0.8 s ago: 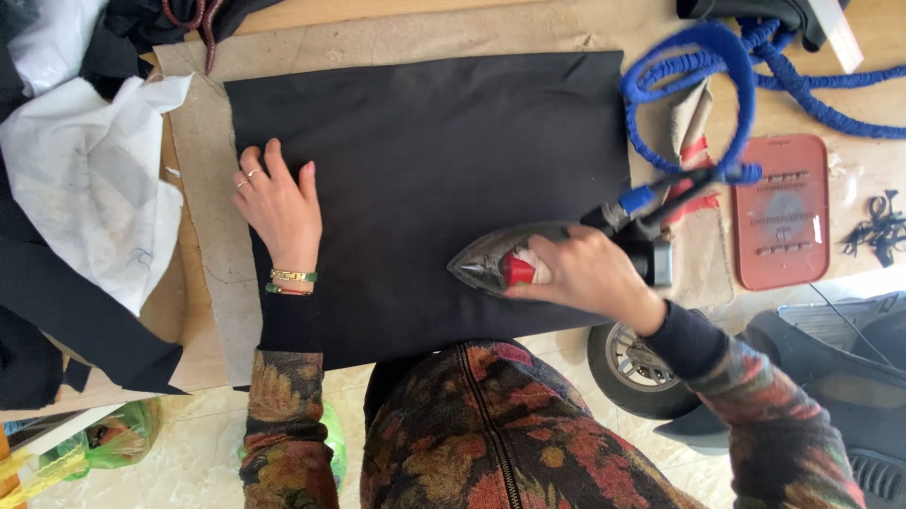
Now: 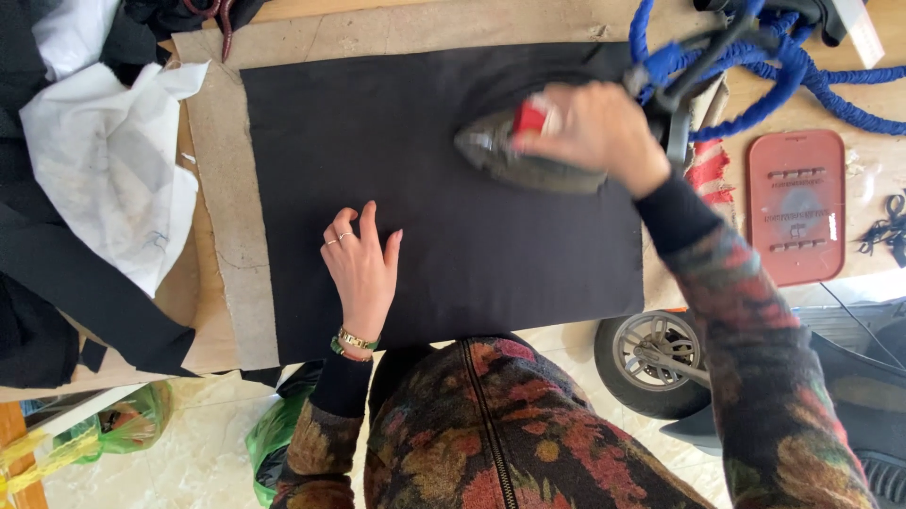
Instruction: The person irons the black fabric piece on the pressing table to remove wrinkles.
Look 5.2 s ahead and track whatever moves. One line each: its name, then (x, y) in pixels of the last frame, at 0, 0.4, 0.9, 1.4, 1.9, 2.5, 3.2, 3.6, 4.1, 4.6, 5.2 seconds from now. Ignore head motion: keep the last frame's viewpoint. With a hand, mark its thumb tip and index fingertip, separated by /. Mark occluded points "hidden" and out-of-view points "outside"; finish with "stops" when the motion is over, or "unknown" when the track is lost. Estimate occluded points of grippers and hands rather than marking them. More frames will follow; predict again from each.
steam iron with red button and blue hose: (558, 139) (560, 254) (588, 106) (556, 253) (464, 103) (449, 220) (382, 119) (422, 244) (361, 141) (417, 244) (383, 101)
left hand: (396, 230)/(371, 207) (398, 221)/(374, 196) (417, 230)/(394, 204) (393, 230)/(367, 208) (393, 242)/(365, 227) (408, 309)/(386, 297) (400, 305)/(386, 293) (406, 331)/(385, 319) (409, 331)/(383, 318) (414, 342)/(385, 318) (405, 338)/(381, 314)
right hand: (513, 145)/(556, 122) (521, 281)/(556, 247) (557, 95)/(598, 64) (518, 285)/(540, 249) (430, 91)/(451, 57) (415, 226)/(437, 205) (342, 71)/(356, 78) (375, 274)/(398, 232) (298, 145)/(341, 114) (372, 281)/(402, 237) (320, 96)/(369, 64)

